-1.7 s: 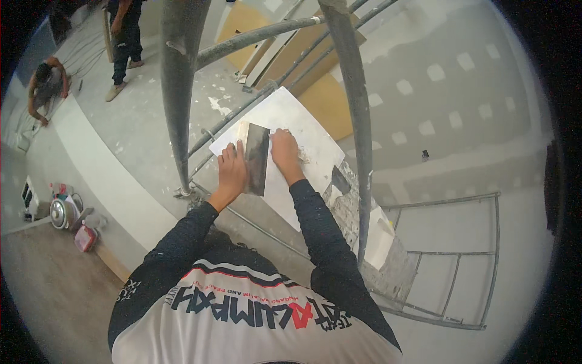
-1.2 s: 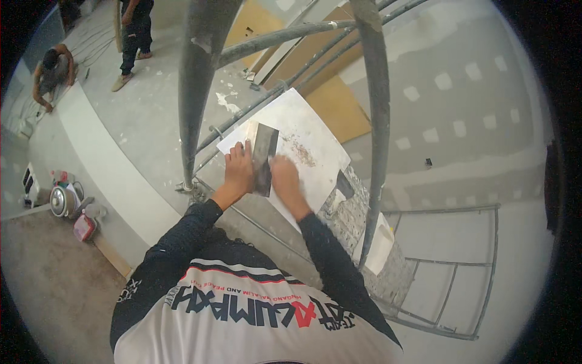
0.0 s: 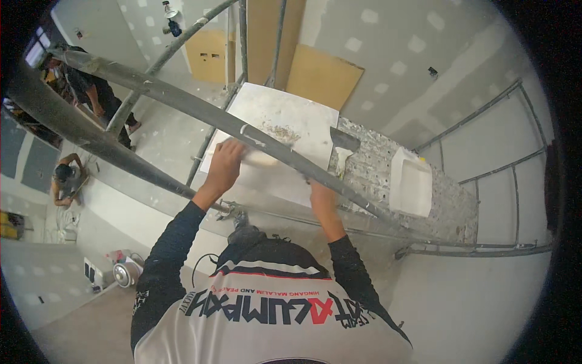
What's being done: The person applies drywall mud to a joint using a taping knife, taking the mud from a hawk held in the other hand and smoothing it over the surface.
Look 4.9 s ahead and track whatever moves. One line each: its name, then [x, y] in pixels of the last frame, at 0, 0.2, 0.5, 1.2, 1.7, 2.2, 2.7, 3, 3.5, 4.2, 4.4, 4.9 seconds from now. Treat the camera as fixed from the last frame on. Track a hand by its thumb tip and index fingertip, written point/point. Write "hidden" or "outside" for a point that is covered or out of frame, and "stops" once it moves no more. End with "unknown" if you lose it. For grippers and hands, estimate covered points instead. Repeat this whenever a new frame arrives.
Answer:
wide steel scraper with wooden grip: [255, 155] [250, 170] [258, 170] [259, 171] [257, 170] [249, 164] [258, 172] [255, 166] [249, 162] [250, 170] [243, 165] [243, 163]
worn gray sandpaper piece: [308, 180] [317, 185] [301, 180] [286, 183] [278, 179] [256, 166] [294, 167] [268, 175] [280, 176] [299, 178] [303, 179] [293, 183]
left hand: [237, 157]/[243, 146] [239, 178]/[247, 169] [248, 181]/[257, 170] [268, 194]/[261, 176] [256, 186]/[231, 161] [258, 184]/[227, 158] [255, 188]/[225, 165] [255, 185]/[224, 161] [253, 185]/[226, 161] [243, 197]/[254, 188] [232, 191]/[239, 180] [247, 176]/[236, 177]
right hand: [315, 183]/[311, 173] [320, 183]/[317, 172] [315, 189]/[304, 176] [290, 191]/[285, 182] [282, 186]/[275, 177] [262, 174]/[258, 169] [302, 172]/[294, 164] [272, 184]/[266, 175] [259, 153]/[258, 148] [325, 185]/[322, 174] [310, 186]/[305, 177] [282, 192]/[274, 183]

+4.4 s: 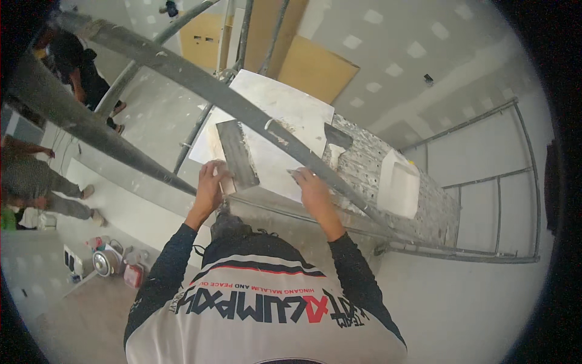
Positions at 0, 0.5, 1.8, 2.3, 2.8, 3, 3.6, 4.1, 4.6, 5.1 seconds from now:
worn gray sandpaper piece: [295, 173] [284, 176] [279, 175] [271, 165] [273, 168] [272, 167] [263, 158] [261, 152] [243, 145] [247, 157]
left hand: [220, 182]/[228, 170] [236, 166]/[224, 167] [243, 173]/[239, 172] stops
right hand: [301, 181]/[296, 171] [272, 186]/[265, 175] [265, 180]/[261, 174] [265, 175]/[260, 169] [265, 174]/[258, 169] [264, 175]/[261, 171] [258, 165]/[253, 162] [252, 162]/[247, 157] [248, 155]/[247, 153] [249, 158]/[249, 157]

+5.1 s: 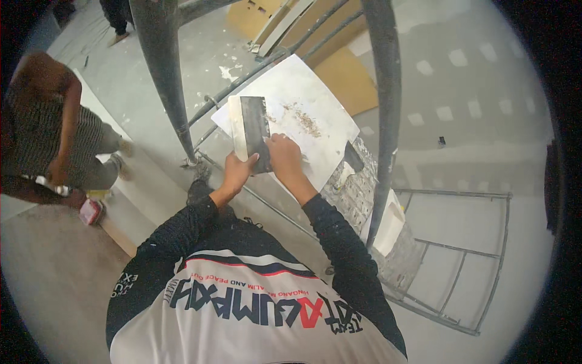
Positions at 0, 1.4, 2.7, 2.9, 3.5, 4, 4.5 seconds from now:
wide steel scraper with wooden grip: [251, 133] [255, 133] [254, 134] [253, 135] [264, 162] [276, 140] [307, 141]
worn gray sandpaper piece: [268, 140] [266, 117] hidden hidden hidden [317, 139] [331, 162]
left hand: [257, 153]/[253, 148] [260, 153]/[255, 150] [244, 143]/[249, 148] [241, 145]/[247, 148] [255, 171]/[251, 160] [259, 148]/[260, 140] [292, 147]/[279, 137]
right hand: [271, 142]/[270, 140] [266, 115]/[267, 116] [270, 165]/[269, 157] [269, 172]/[270, 162] [281, 138]/[280, 132] [309, 149]/[311, 140] [327, 172]/[324, 158]

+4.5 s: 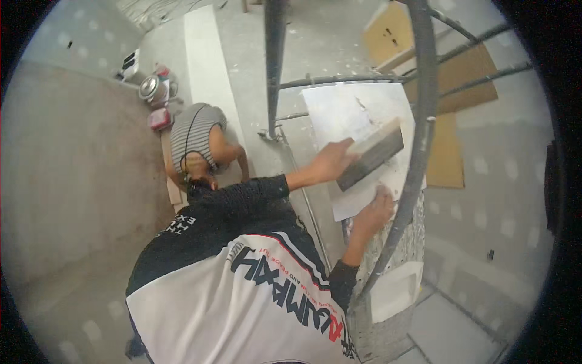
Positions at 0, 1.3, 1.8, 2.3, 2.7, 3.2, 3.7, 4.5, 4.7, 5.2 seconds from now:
wide steel scraper with wooden grip: [370, 155] [352, 147] [350, 148] [339, 147] [337, 141] [343, 148] [323, 162] [329, 164] stops
worn gray sandpaper piece: [382, 188] [451, 281] [381, 179] [369, 173] [370, 164] [368, 171] [359, 166] [343, 156] [343, 149] [338, 161]
left hand: [354, 151]/[347, 139] [352, 167]/[348, 151] [355, 165]/[343, 152] [349, 164]/[341, 152] [347, 161]/[338, 146] [351, 168]/[346, 153] [321, 179]/[313, 162] [329, 176]/[315, 164] stops
right hand: [373, 195]/[378, 181] [437, 282]/[451, 276] [384, 188]/[381, 180] [373, 180]/[373, 177] [373, 173]/[373, 168] [369, 179]/[368, 176] [366, 184]/[364, 173] [353, 161]/[348, 156] [349, 154]/[345, 148] [348, 166]/[339, 157]

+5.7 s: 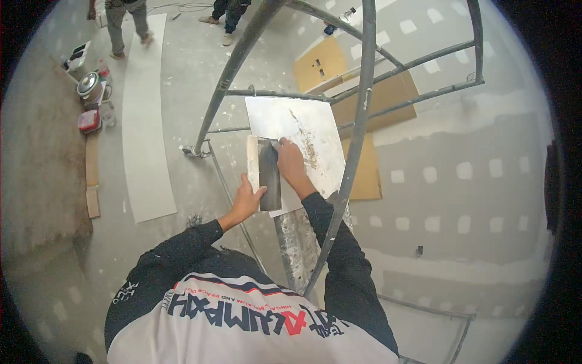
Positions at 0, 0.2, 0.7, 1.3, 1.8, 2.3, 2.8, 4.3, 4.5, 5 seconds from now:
wide steel scraper with wooden grip: [265, 173] [262, 172] [260, 164] [301, 167] [317, 148] [330, 145] [340, 156] [276, 165] [264, 170] [266, 168]
worn gray sandpaper piece: [276, 145] [272, 143] [294, 152] [322, 164] [317, 184] hidden hidden [310, 196] stops
left hand: [263, 184]/[248, 172] [262, 184]/[246, 172] [247, 165]/[242, 156] [273, 152]/[273, 149] [296, 133]/[295, 140] [308, 135]/[303, 126] [304, 152]/[302, 137] [239, 153]/[248, 151] [237, 157]/[246, 155] [239, 160]/[248, 157]
right hand: [279, 152]/[276, 146] [275, 148]/[273, 145] [316, 164]/[313, 159] [319, 171]/[322, 161] [326, 181]/[328, 173] [327, 189]/[332, 181] [314, 186]/[321, 175] [281, 198]/[280, 192] [277, 187]/[276, 181] [280, 142]/[281, 136]

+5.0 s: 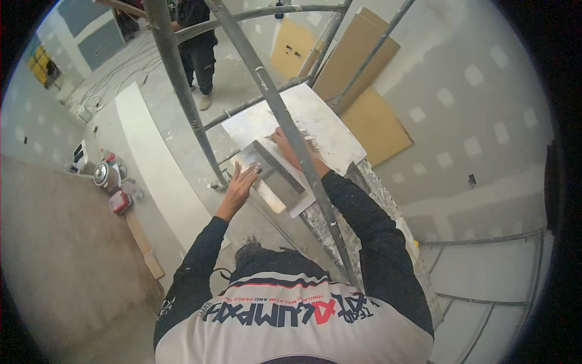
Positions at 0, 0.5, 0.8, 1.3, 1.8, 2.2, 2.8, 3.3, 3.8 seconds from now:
wide steel scraper with wooden grip: [269, 177] [264, 157] [344, 146] [382, 222] stops
worn gray sandpaper piece: [325, 183] [325, 183] [325, 183] [325, 183] [325, 183] [318, 184] [320, 175] [293, 159] [294, 163]
left hand: [251, 178]/[257, 171] [238, 166]/[241, 156] [298, 149]/[302, 136] [356, 210]/[357, 199] [323, 202]/[322, 191] [305, 193]/[292, 174] [297, 171]/[294, 162] [278, 163]/[272, 145] [273, 161]/[274, 154]
right hand: [279, 144]/[277, 138] [306, 191]/[300, 181] [317, 210]/[320, 192] [391, 251]/[399, 244] [380, 250]/[383, 245] [356, 236]/[358, 229] [337, 211]/[351, 193] [330, 187]/[344, 177] [355, 199]/[356, 182]

